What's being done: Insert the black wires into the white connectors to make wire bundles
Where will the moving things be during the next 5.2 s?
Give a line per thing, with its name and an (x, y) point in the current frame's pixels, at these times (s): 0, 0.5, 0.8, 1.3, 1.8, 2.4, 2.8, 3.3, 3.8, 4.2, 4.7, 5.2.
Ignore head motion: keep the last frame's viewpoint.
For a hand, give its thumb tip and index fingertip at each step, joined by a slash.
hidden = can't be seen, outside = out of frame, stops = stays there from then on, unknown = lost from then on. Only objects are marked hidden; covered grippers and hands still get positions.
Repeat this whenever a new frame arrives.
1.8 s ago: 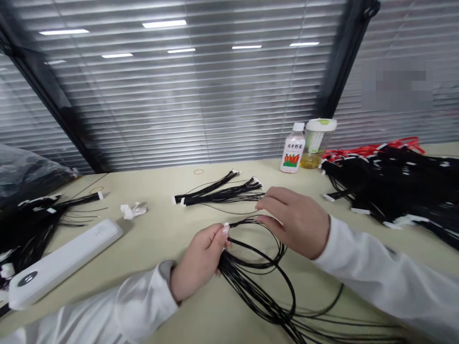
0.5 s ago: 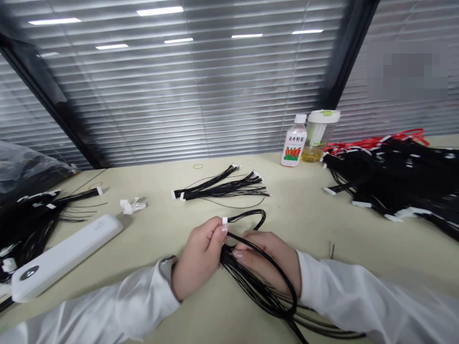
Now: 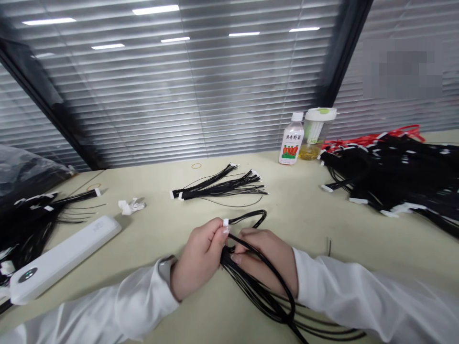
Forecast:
black wire bundle with white connectors: (255, 272) (249, 261) (247, 261) (248, 264) (249, 267) (250, 267) (250, 267) (254, 276) (253, 275) (254, 277) (248, 270) (248, 262)
left hand: (227, 227)/(222, 245) (224, 216)/(222, 235) (223, 215)/(223, 234) (222, 216)/(223, 234) (225, 219)/(224, 238) (228, 220)/(224, 241) (230, 222)/(224, 242) (234, 228)/(229, 248) (232, 226)/(227, 246) (235, 230)/(230, 249) (227, 218)/(223, 238) (222, 214)/(220, 233)
right hand: (237, 256)/(243, 265) (273, 193)/(264, 187) (275, 178)/(267, 161) (245, 225)/(249, 234) (244, 227)/(247, 237) (245, 233)/(244, 241) (245, 231)/(242, 237) (248, 233)/(241, 235) (248, 235)/(242, 238) (247, 236)/(241, 239) (240, 250)/(260, 251) (237, 249)/(246, 263)

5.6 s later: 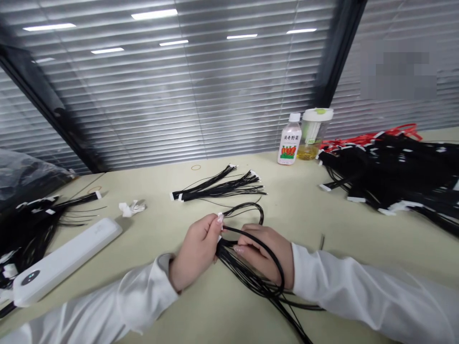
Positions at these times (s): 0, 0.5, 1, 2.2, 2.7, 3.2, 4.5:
black wire bundle with white connectors: (248, 264) (248, 262) (247, 265) (248, 268) (248, 269) (249, 270) (251, 274)
left hand: (225, 218)/(221, 237) (225, 218)/(223, 236) (225, 219)/(224, 237) (226, 221)/(223, 240) (227, 221)/(224, 240) (229, 223)/(224, 242) (233, 225)/(226, 244)
right hand: (238, 247)/(247, 259) (272, 199)/(270, 198) (257, 197)/(248, 180) (245, 224)/(250, 236) (246, 223)/(251, 235) (244, 224)/(250, 236) (242, 225)/(248, 236)

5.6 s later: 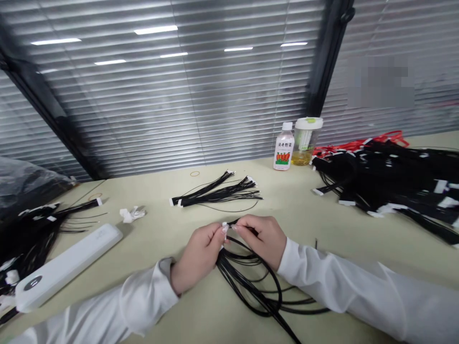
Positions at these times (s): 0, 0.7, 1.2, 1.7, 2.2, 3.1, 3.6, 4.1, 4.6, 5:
black wire bundle with white connectors: (247, 274) (239, 264) (242, 263) (244, 267) (244, 268) (245, 267) (246, 270) (246, 272) (243, 267) (242, 269)
left hand: (228, 226)/(224, 246) (216, 217)/(215, 235) (216, 219)/(216, 236) (220, 221)/(218, 240) (222, 221)/(219, 240) (221, 222)/(221, 240) (223, 223)/(223, 242) (226, 225)/(223, 245) (223, 221)/(219, 241) (219, 220)/(218, 239)
right hand: (236, 227)/(240, 237) (246, 239)/(259, 243) (234, 252)/(238, 266) (236, 253)/(239, 262) (250, 246)/(252, 250) (242, 226)/(249, 237) (240, 228)/(245, 238) (242, 233)/(238, 238) (239, 238)/(240, 224) (239, 257)/(254, 267)

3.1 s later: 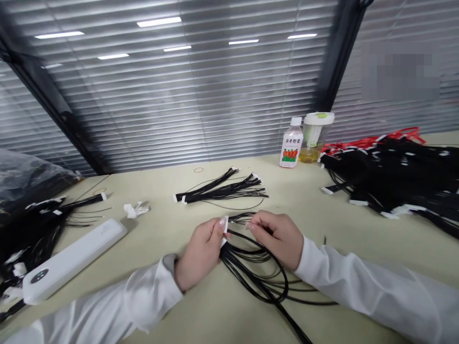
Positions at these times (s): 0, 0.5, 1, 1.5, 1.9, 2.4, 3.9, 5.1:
right hand: (249, 225)/(256, 236) (247, 226)/(252, 237) (248, 232)/(244, 237) (246, 238)/(246, 223) (245, 256)/(261, 267) (241, 253)/(250, 268) (249, 227)/(256, 238) (254, 224)/(258, 235)

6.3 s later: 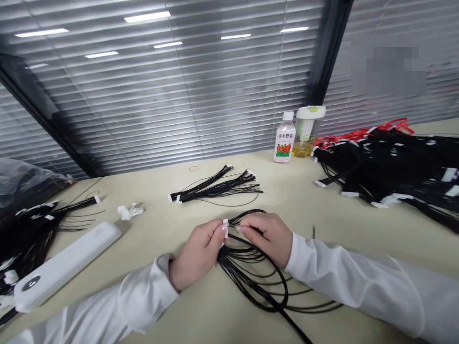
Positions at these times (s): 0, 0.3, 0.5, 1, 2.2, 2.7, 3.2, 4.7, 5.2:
black wire bundle with white connectors: (250, 270) (249, 268) (246, 262) (243, 261) (247, 264) (246, 261) (245, 264) (249, 271) (250, 274)
left hand: (228, 225)/(223, 245) (227, 222)/(222, 241) (222, 216)/(220, 236) (216, 215)/(216, 234) (220, 219)/(218, 237) (219, 217)/(218, 236) (220, 219)/(219, 237) (230, 222)/(225, 243) (231, 225)/(226, 245)
right hand: (240, 228)/(245, 240) (240, 228)/(241, 234) (243, 228)/(244, 215) (240, 252)/(246, 264) (242, 251)/(242, 260) (268, 190)/(259, 177) (246, 221)/(248, 225) (251, 238)/(249, 237) (249, 240)/(248, 240)

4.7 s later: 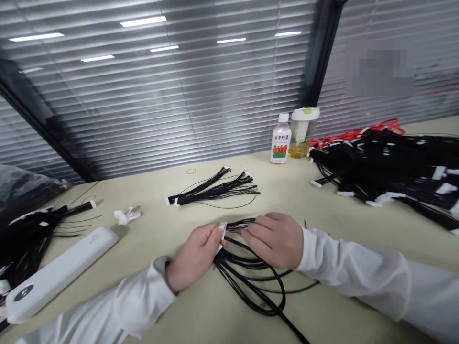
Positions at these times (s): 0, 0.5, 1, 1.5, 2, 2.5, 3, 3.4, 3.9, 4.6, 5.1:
left hand: (227, 224)/(223, 246) (228, 227)/(224, 247) (223, 223)/(219, 242) (219, 220)/(218, 239) (221, 221)/(219, 240) (221, 222)/(220, 241) (221, 220)/(219, 240) (223, 222)/(221, 242) stops
right hand: (249, 239)/(247, 239) (247, 242)/(246, 242) (240, 248)/(250, 244) (235, 258)/(247, 270) (233, 261)/(244, 272) (234, 259)/(244, 268) (260, 208)/(255, 209) (288, 168)/(281, 154) (239, 230)/(249, 242) stops

